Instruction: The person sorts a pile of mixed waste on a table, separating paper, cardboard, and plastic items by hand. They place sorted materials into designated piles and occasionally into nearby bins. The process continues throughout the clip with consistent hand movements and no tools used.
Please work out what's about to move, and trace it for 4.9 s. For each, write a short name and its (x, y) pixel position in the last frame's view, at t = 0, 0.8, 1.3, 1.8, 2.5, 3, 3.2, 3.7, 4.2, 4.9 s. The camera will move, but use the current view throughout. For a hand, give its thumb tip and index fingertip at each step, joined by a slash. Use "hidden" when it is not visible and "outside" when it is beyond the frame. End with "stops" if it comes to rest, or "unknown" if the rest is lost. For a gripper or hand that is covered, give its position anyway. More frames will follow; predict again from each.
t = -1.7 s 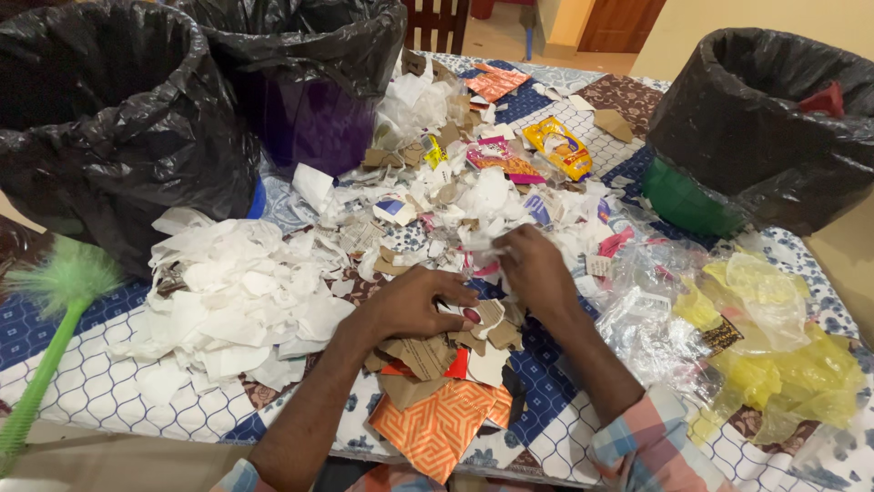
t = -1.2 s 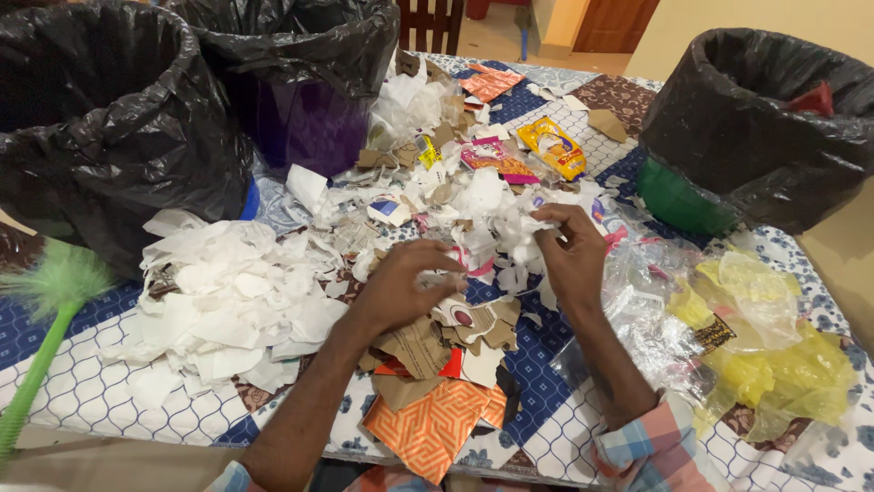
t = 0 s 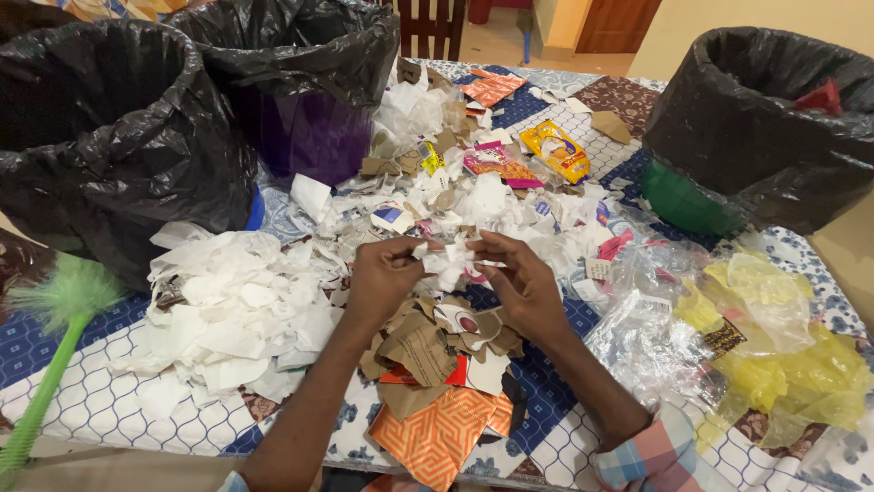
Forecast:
crumpled white tissue scrap: hidden hidden hidden hidden (485, 251) (485, 250) (476, 253) (461, 247) (355, 251) hidden
left hand: (423, 267)/(435, 242) (283, 296)/(253, 253) (412, 257)/(408, 238) (428, 266)/(429, 260) (470, 256)/(468, 225) (470, 260)/(477, 258) (461, 251)/(468, 244) (451, 246)/(454, 233) (342, 250)/(339, 236) (300, 297)/(265, 267)
right hand: (485, 271)/(482, 233) (535, 234)/(539, 211) (538, 232)/(552, 205) (522, 243)/(521, 232) (512, 252)/(505, 239) (495, 254)/(515, 227) (497, 270)/(501, 232) (482, 283)/(487, 225) (514, 254)/(520, 212) (551, 239)/(575, 199)

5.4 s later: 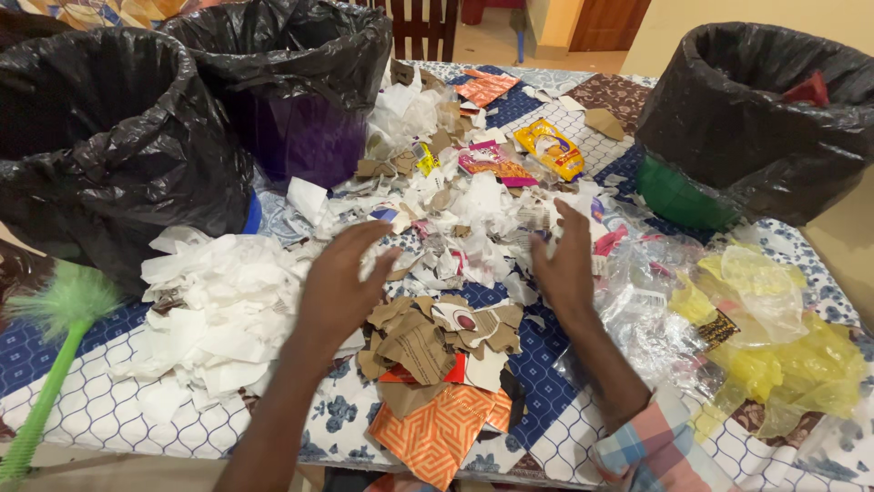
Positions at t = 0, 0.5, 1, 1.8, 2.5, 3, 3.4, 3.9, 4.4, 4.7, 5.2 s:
white tissue piece: (482, 197) (482, 197) (482, 197) (489, 214) (491, 234) (492, 245) (483, 237) (463, 243) (479, 249) (493, 241) (489, 245)
left hand: (397, 253)/(389, 226) (423, 259)/(422, 241) (418, 257)/(419, 240) (419, 254)/(420, 241) (464, 262)/(463, 218) (467, 262)/(483, 244) (459, 253)/(463, 239) (461, 258)/(475, 251) (472, 270)/(476, 251) (445, 251)/(452, 243) (450, 239)/(451, 218)
right hand: (535, 238)/(560, 201) (520, 241)/(524, 217) (478, 271)/(485, 230) (508, 240)/(519, 231) (521, 249)/(540, 246) (520, 251)/(534, 244) (521, 239)/(523, 233) (482, 265)/(475, 247) (496, 259)/(490, 243) (510, 251)/(505, 235) (508, 253)/(502, 237)

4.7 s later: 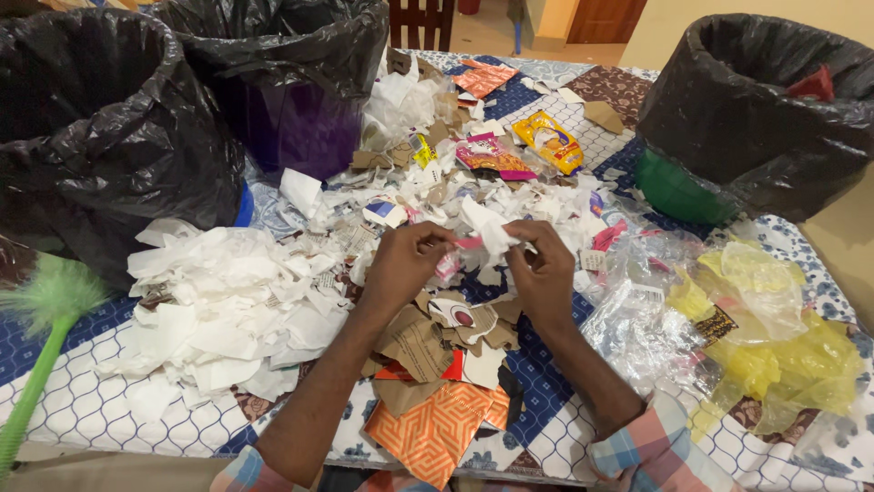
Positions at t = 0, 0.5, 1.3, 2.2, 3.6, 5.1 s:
white tissue piece: (493, 236) (489, 240) (325, 247) hidden hidden hidden
clear plastic wrapper with pink print: (462, 250) (458, 246) (458, 246) (461, 238) (487, 246) (486, 245)
left hand: (445, 246)/(452, 238) (450, 234)/(451, 213) (301, 253)/(310, 223) (341, 273)/(346, 241) (452, 255)/(442, 214) (434, 256)/(439, 245)
right hand: (510, 247)/(506, 230) (509, 249)/(502, 232) (494, 249)/(493, 223) (462, 259)/(470, 226) (479, 258)/(474, 244) (493, 260)/(492, 238)

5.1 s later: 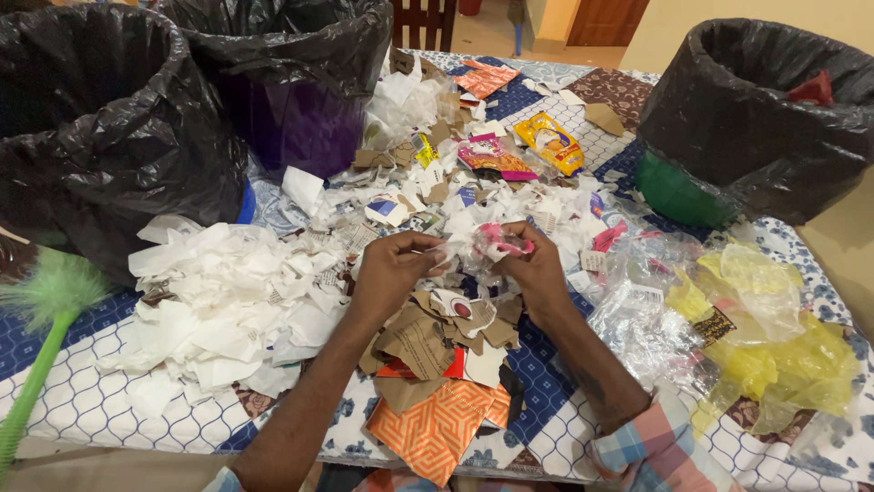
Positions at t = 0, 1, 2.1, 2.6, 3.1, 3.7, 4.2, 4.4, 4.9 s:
clear plastic wrapper with pink print: (489, 245) (689, 288) (676, 295) stops
small white tissue wad: hidden hidden hidden (500, 229) (467, 237) (456, 261) (368, 239) (285, 233) hidden
left hand: (438, 255)/(442, 244) (415, 240)/(424, 230) (413, 243)/(418, 235) (407, 246)/(423, 245) (427, 248)/(427, 225) (457, 274)/(455, 254) (357, 232)/(358, 213) (265, 248)/(268, 226) (287, 286)/(269, 272)
right hand: (496, 260)/(495, 238) (724, 301)/(718, 284) (482, 248)/(500, 212) (525, 222)/(522, 213) (491, 243)/(493, 225) (471, 263)/(468, 250) (521, 222)/(524, 208) (529, 219)/(534, 204) (535, 216)/(542, 198)

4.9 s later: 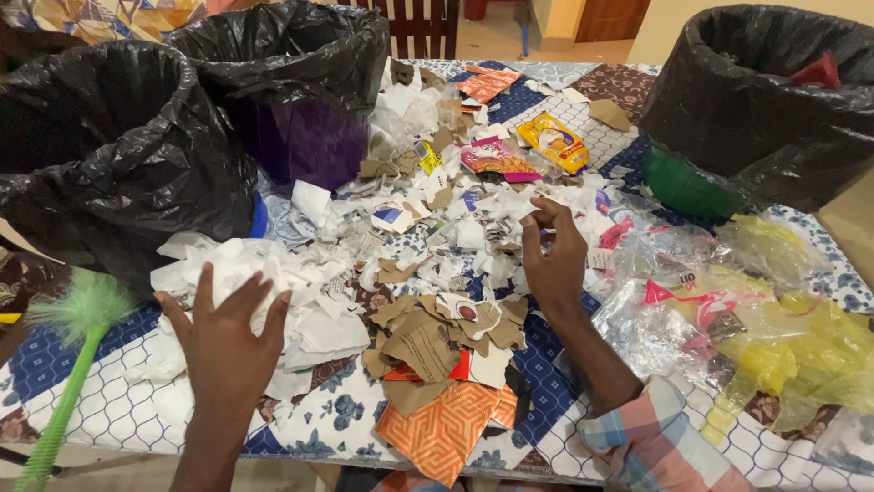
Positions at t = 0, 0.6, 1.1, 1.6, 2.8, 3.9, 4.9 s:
small brown cardboard scrap: (393, 271) (398, 247) (401, 229) (385, 243) hidden hidden hidden
left hand: (288, 300)/(271, 287) (418, 277)/(409, 261) (395, 232)/(397, 228) (389, 243)/(390, 241) (415, 275)/(411, 280) (418, 280)/(408, 292) (419, 276)/(415, 279)
right hand: (527, 220)/(534, 202) (523, 224)/(528, 207) (503, 233)/(507, 214) (504, 233)/(509, 214) (509, 225)/(511, 208) (438, 241)/(437, 206) (479, 212)/(478, 191)

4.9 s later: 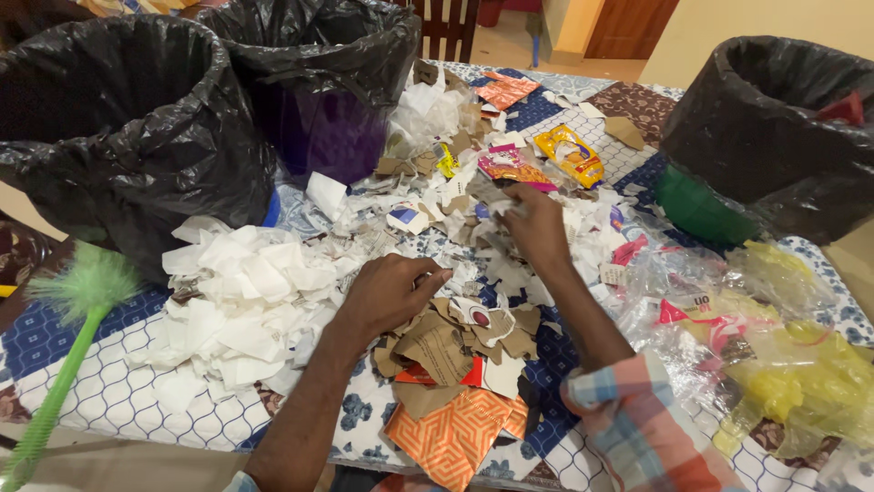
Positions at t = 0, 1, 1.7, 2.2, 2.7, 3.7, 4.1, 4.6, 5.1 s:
torn newspaper piece: (489, 193) (493, 228) (463, 254) (446, 233) (301, 233) hidden hidden (271, 258) (271, 258)
left hand: (445, 274)/(438, 277) (451, 264)/(446, 270) (476, 260)/(481, 255) (443, 234)/(441, 240) (308, 235)/(303, 236) (369, 293)/(335, 241) (359, 318)/(320, 261) (461, 258)/(448, 240) (469, 268)/(464, 261)
right hand: (504, 214)/(504, 193) (508, 243)/(513, 227) (481, 266)/(482, 235) (487, 250)/(508, 210) (518, 229)/(528, 203) (575, 209)/(591, 189) (607, 202)/(617, 189) (553, 241)/(564, 221) (557, 233)/(561, 210)

